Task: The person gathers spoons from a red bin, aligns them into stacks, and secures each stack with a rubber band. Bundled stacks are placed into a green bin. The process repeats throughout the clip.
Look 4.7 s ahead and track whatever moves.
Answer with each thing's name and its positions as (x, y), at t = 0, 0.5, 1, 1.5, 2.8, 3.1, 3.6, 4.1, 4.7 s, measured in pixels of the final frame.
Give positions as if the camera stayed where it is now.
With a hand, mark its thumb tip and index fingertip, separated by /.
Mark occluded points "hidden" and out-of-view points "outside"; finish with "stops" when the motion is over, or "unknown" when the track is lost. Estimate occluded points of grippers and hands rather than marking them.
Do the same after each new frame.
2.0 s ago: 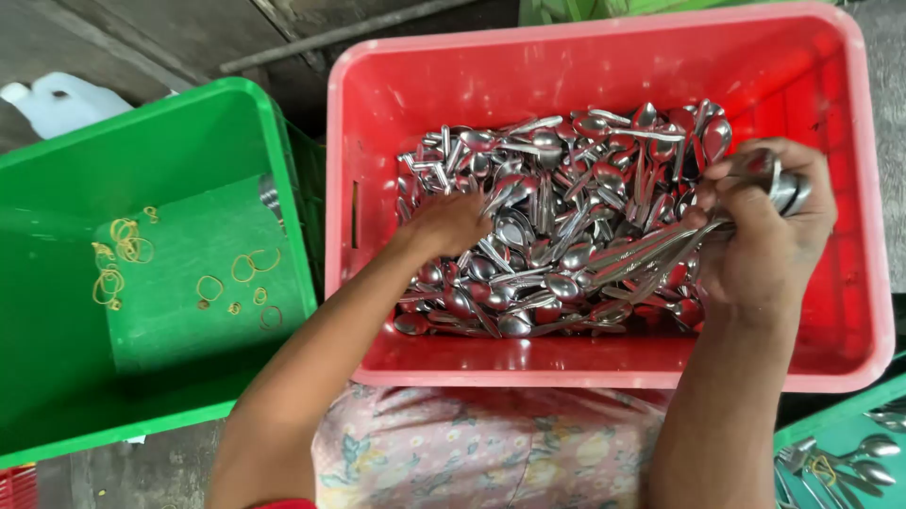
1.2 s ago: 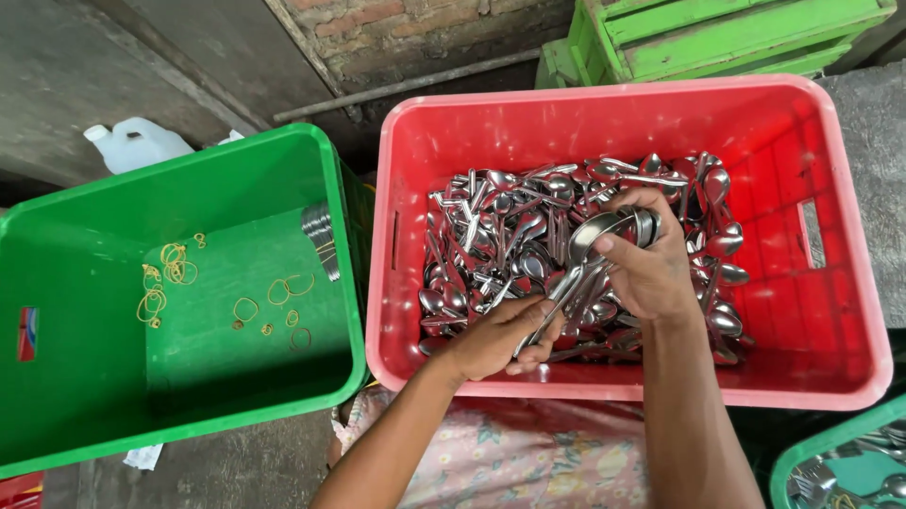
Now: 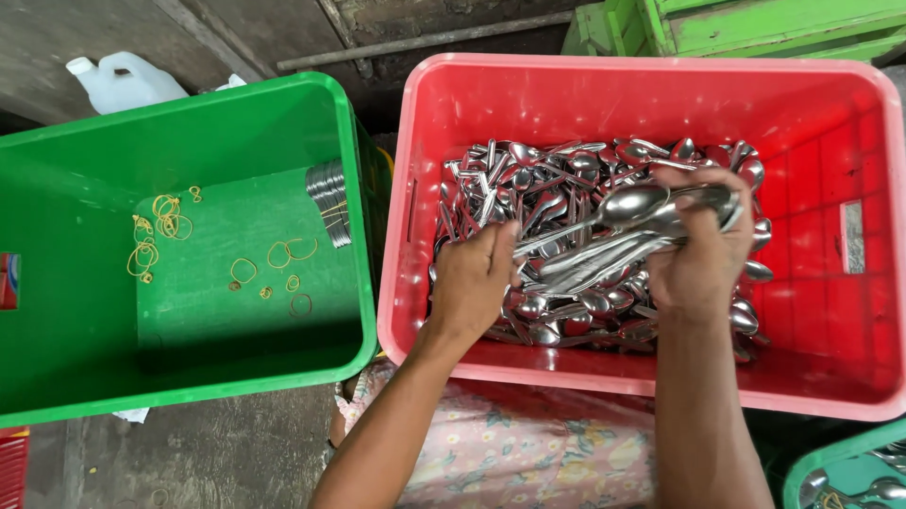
stack of steel spoons: (637, 238) (650, 247) (784, 254) (778, 257) (623, 261) (596, 276) (581, 248) (569, 258) (563, 262)
left hand: (514, 232)/(524, 247) (579, 267)/(549, 293) (591, 216)/(553, 219) (581, 225)/(566, 226) (572, 284)/(576, 330) (557, 289)/(546, 331) (566, 297)/(525, 236) (543, 319)/(532, 285) (548, 303)/(543, 289)
right hand: (681, 205)/(710, 176) (677, 222)/(703, 191) (840, 238)/(892, 200) (842, 217)/(869, 200) (641, 220)/(659, 190) (628, 234)/(631, 196) (611, 193)/(641, 184) (582, 205)/(606, 198) (561, 238)/(577, 209)

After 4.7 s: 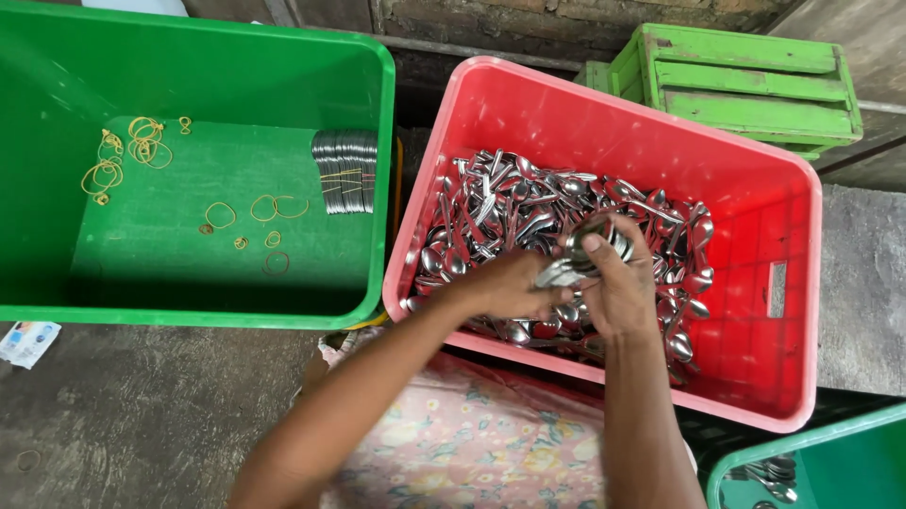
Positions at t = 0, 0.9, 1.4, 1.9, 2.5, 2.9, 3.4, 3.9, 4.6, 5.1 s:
stack of steel spoons: (578, 262) (575, 249) (564, 270) (551, 268) (539, 276) (529, 261) (552, 274) (527, 251) (596, 260) (647, 266)
yellow rubber band: (219, 215) (219, 215) (219, 215) (219, 215) (219, 215) (219, 215) (219, 215) (235, 223) (480, 253) (593, 285)
left hand: (558, 295)/(548, 286) (634, 131)/(639, 98) (582, 254)/(557, 271) (570, 263)/(559, 270) (571, 258)/(563, 279) (552, 249)/(544, 271) (414, 216)/(425, 200) (224, 206)/(226, 214) (472, 247)/(471, 234) (603, 265)/(616, 228)
right hand: (584, 239)/(601, 218) (550, 263)/(531, 258) (556, 277)/(535, 304) (556, 282)/(547, 321) (522, 279)/(506, 304) (491, 325)/(499, 311) (509, 344)/(501, 331) (491, 316)/(488, 298) (524, 298)/(524, 287) (582, 313)/(580, 304)

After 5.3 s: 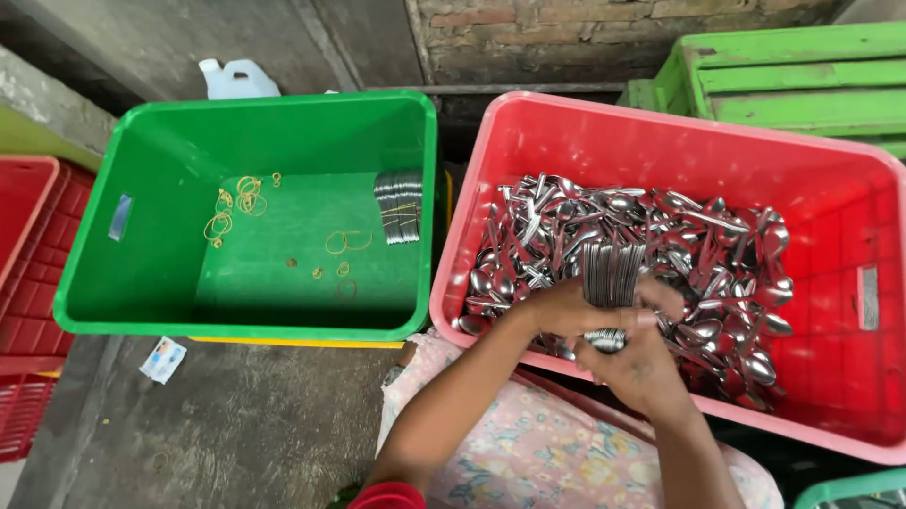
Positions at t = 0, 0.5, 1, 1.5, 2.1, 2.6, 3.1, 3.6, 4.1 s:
stack of steel spoons: (610, 286) (520, 241) (573, 272) (571, 281) (617, 327) (646, 308) (616, 305) (556, 237) (630, 333)
yellow rubber band: (611, 294) (615, 298) (619, 302) (647, 313) (594, 317) (655, 292) (607, 304) (615, 275) (633, 292)
left hand: (648, 315)/(669, 307) (551, 231)/(548, 272) (603, 291)/(608, 289) (608, 311)/(606, 315) (599, 352)/(599, 352) (632, 332)/(619, 326) (612, 326)/(595, 326) (556, 236)/(581, 263) (622, 342)/(602, 329)
right hand: (574, 330)/(582, 327) (593, 302)/(585, 288) (642, 295)/(619, 314) (677, 293)/(695, 280) (576, 318)/(588, 309) (663, 284)/(666, 294) (656, 319)/(630, 265) (761, 325)/(777, 282) (626, 308)/(628, 243)

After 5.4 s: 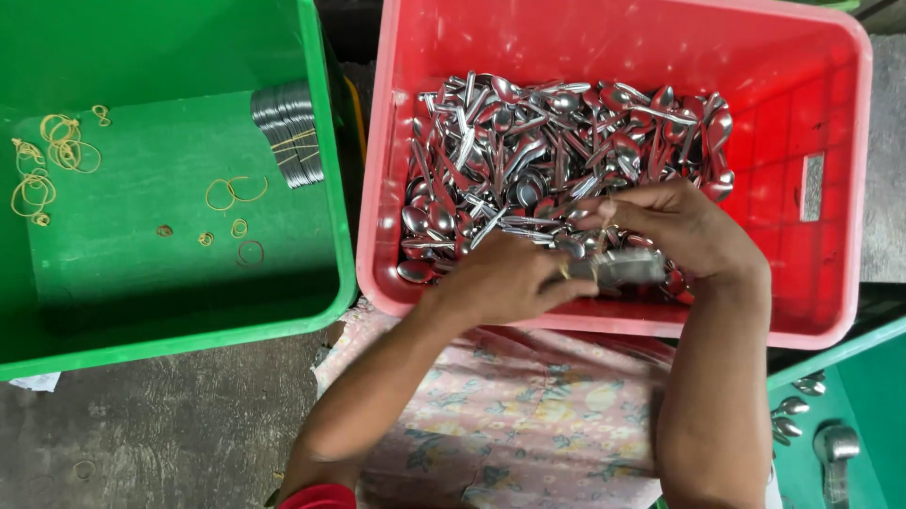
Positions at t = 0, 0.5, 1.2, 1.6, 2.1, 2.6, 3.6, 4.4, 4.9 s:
stack of steel spoons: (602, 269) (555, 230) (536, 237) (557, 227) (578, 240) (561, 241) (267, 84) (209, 136) (256, 152)
yellow rubber band: (597, 252) (563, 263) (570, 239) (601, 222) (569, 232) hidden hidden hidden (262, 167)
left hand: (582, 291)/(554, 280) (544, 234)/(555, 250) (552, 229)/(549, 246) (561, 243)/(541, 223) (578, 265)/(565, 243) (559, 279)/(541, 245) (281, 96)/(252, 68) (201, 153)/(198, 139) (260, 212)/(217, 163)
right hand: (605, 227)/(585, 221) (601, 280)/(576, 302) (635, 251)/(621, 236) (612, 212)/(597, 175) (569, 244)/(572, 225) (573, 262)/(565, 220) (520, 257)/(507, 246) (505, 285)/(502, 262) (503, 284)/(502, 261)

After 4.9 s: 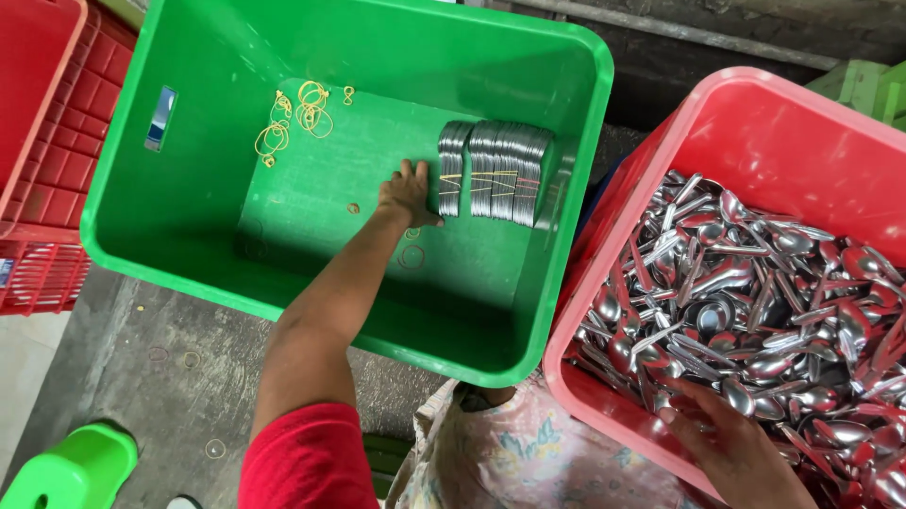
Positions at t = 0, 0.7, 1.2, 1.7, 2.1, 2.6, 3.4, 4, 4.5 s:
stack of steel spoons: (452, 170) (452, 170) (464, 174) (467, 164) (498, 168) stops
yellow rubber band: (450, 184) (450, 184) (466, 183) (483, 182) (503, 182) stops
bunch of steel spoons: hidden hidden hidden hidden hidden hidden (853, 335) outside (868, 379)
left hand: (435, 225)/(421, 169) (352, 164)/(347, 145) (456, 191)/(444, 170) (460, 188)/(460, 170) (649, 274)/(657, 240) unknown
right hand: (673, 426)/(674, 395) (673, 425)/(675, 392) (669, 435)/(663, 390) (688, 445)/(660, 393) (866, 453)/(847, 434) (885, 344)/(903, 370) (841, 389)/(827, 397) outside outside

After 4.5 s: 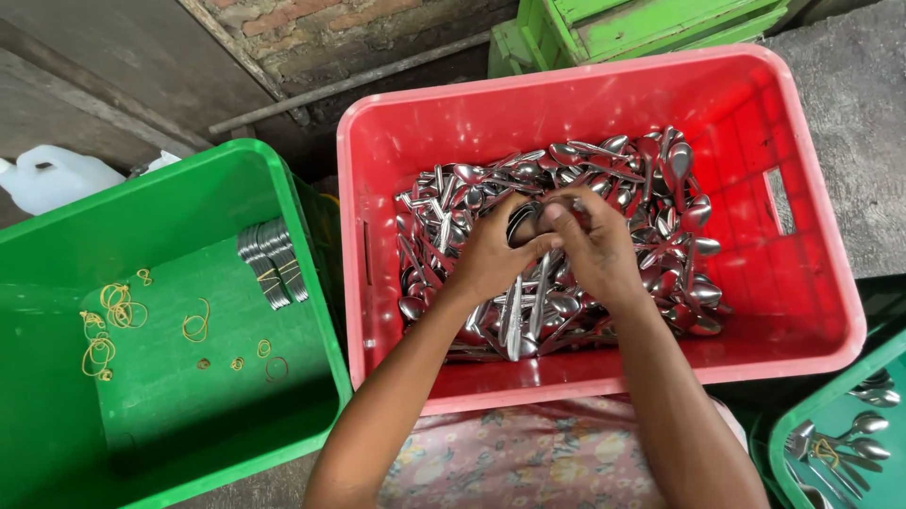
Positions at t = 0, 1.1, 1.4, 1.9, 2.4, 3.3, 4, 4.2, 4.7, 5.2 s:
bunch of steel spoons: (535, 262) (571, 237) (560, 243) (581, 240) (620, 249) (596, 222) (657, 224) (659, 230) (578, 231) (646, 209)
left hand: (554, 240)/(539, 219) (512, 212)/(524, 207) (546, 226)/(523, 221) (517, 205)/(524, 204) (500, 263)/(481, 252) (544, 230)/(550, 237) (490, 288)/(484, 296) (476, 287)/(467, 288) (505, 262)/(516, 272) (532, 217)/(540, 244)
right hand: (557, 205)/(550, 198) (611, 187)/(595, 178) (548, 220)/(557, 196) (599, 184)/(590, 174) (636, 187)/(632, 167) (641, 173)/(648, 167) (698, 162)/(699, 149) (662, 171)/(670, 163) (597, 179)/(602, 162) (672, 169)/(695, 146)

